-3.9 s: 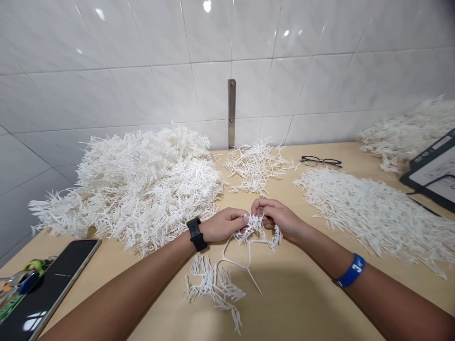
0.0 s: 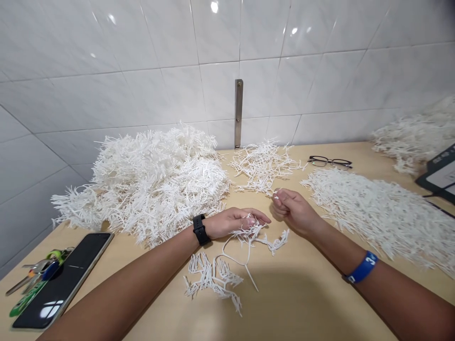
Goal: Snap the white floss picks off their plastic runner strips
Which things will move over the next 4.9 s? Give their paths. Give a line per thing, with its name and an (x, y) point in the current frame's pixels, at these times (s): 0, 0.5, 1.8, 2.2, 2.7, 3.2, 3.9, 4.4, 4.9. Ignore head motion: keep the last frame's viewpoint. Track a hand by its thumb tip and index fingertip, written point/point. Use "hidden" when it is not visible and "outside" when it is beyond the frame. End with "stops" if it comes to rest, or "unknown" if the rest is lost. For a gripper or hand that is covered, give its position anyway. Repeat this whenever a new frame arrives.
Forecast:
white plastic runner strip with floss picks: (232, 259) (232, 257) (234, 256) (238, 252) (238, 250) (237, 252) (238, 250) (236, 252) (233, 254)
small white floss pick: (276, 197) (359, 176) hidden hidden hidden hidden hidden hidden hidden
right hand: (276, 192)/(280, 208) (359, 172)/(356, 174) unknown

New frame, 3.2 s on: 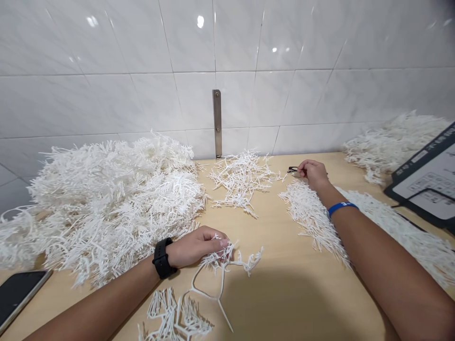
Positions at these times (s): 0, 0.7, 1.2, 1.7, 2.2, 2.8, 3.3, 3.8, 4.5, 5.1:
white plastic runner strip with floss picks: (202, 291) (202, 289) (201, 292) (197, 294) (198, 300) (203, 303) (207, 298) (209, 296) (208, 313) (208, 327)
left hand: (232, 243)/(229, 263) (232, 243)/(230, 264) (233, 244)/(229, 264) (233, 248)/(228, 266) (235, 255)/(226, 267) (236, 258)/(223, 271) (231, 246)/(220, 261) (229, 247)/(218, 261) (236, 278)/(239, 279) (244, 291)/(244, 293)
right hand: (301, 169)/(302, 168) (341, 127)/(339, 131) (308, 124)/(310, 142) (284, 199)/(281, 198) (282, 258)/(268, 243) (266, 260)/(256, 240) outside unknown

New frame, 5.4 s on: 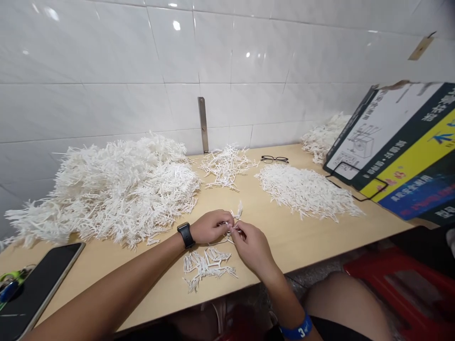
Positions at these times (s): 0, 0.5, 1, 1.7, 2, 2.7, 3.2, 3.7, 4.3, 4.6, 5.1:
white plastic runner strip with floss picks: (213, 250) (215, 245) (212, 237) (214, 252) (214, 251) (216, 248) (215, 251) (216, 251) (223, 258) (222, 258) (222, 255)
left hand: (235, 225)/(231, 232) (230, 222)/(224, 235) (225, 208)/(223, 220) (232, 225)/(228, 236) (232, 228)/(227, 240) (232, 221)/(231, 231) (231, 219)/(234, 227) (231, 217)/(235, 226) (232, 234)/(230, 238) (233, 230)/(230, 240) (232, 229)/(230, 239)
right hand: (232, 227)/(236, 240) (228, 233)/(229, 242) (261, 218)/(259, 226) (227, 231)/(232, 237) (228, 233)/(238, 249) (269, 213)/(273, 201) (227, 233)/(228, 233) (230, 233)/(233, 243) (232, 234)/(234, 246) stops

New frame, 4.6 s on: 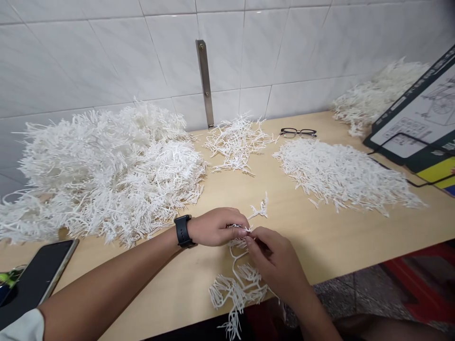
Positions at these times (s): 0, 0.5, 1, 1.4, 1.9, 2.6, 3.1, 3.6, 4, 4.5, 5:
white plastic runner strip with floss picks: (238, 267) (237, 264) (237, 264) (236, 265) (234, 268) (236, 271) (233, 274) (231, 277) (231, 280) (233, 265) (235, 262)
small white floss pick: hidden hidden hidden hidden hidden hidden hidden hidden hidden (265, 246) (290, 216)
left hand: (252, 234)/(246, 242) (251, 233)/(246, 242) (250, 235)/(245, 244) (250, 242)/(238, 249) (249, 247)/(236, 253) (248, 249)/(235, 253) (246, 253)/(235, 255) (244, 256)/(232, 256) (243, 259)/(232, 257) (240, 231)/(240, 236) (245, 228)/(242, 235)
right hand: (248, 238)/(251, 253) (248, 238)/(253, 253) (249, 241)/(255, 256) (248, 246)/(253, 258) (249, 250)/(258, 261) (250, 254)/(260, 263) (249, 254)/(261, 264) (248, 254)/(261, 265) (248, 256)/(261, 265) (270, 236)/(275, 255) (310, 211)/(303, 210)

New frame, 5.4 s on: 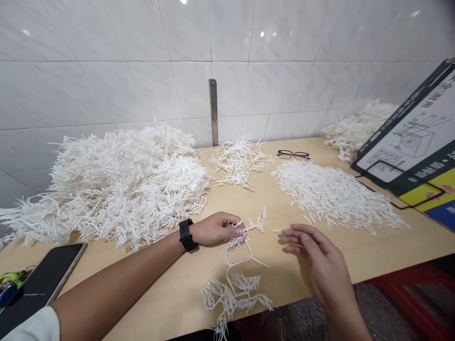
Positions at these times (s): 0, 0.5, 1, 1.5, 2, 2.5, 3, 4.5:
white plastic runner strip with floss picks: (235, 269) (235, 269) (234, 275) (232, 283) (235, 272) (234, 275) (235, 279) (230, 249)
left hand: (246, 234)/(244, 241) (250, 235)/(240, 238) (251, 245)/(245, 251) (246, 260)/(238, 264) (245, 235)/(241, 238) (248, 240)/(242, 241) (248, 242)/(239, 250) (232, 201)/(228, 207)
right hand: (299, 231)/(290, 227) (252, 240)/(250, 243) (244, 247)/(255, 265) (249, 268)/(262, 279) (304, 224)/(310, 212) (240, 242)/(247, 259) (240, 249)/(252, 268) (250, 240)/(241, 242)

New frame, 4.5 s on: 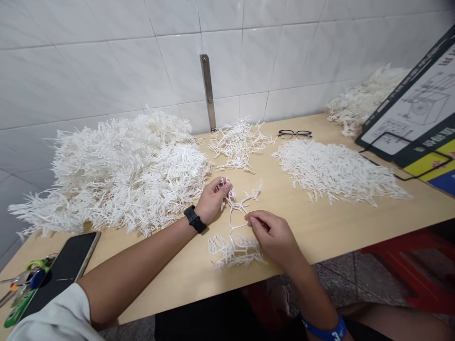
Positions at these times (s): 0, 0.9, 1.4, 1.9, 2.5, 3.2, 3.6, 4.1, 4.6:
white plastic runner strip with floss picks: (235, 228) (243, 237) (243, 240) (243, 240) (247, 230) (245, 218) (249, 212) (248, 215) (251, 218)
left hand: (234, 183)/(230, 189) (252, 211)/(245, 214) (252, 210)/(243, 219) (249, 206)/(239, 217) (242, 191)/(241, 199) (231, 179)/(245, 191) (233, 183)/(248, 195) (242, 194)/(244, 193) (241, 193)/(248, 195)
right hand: (253, 219)/(245, 221) (245, 221)/(249, 225) (247, 221)/(256, 235) (247, 223)/(257, 236) (319, 199)/(313, 195) (231, 239)/(222, 231) (237, 221)/(229, 217) (237, 216)/(241, 208) (248, 209)/(243, 205)

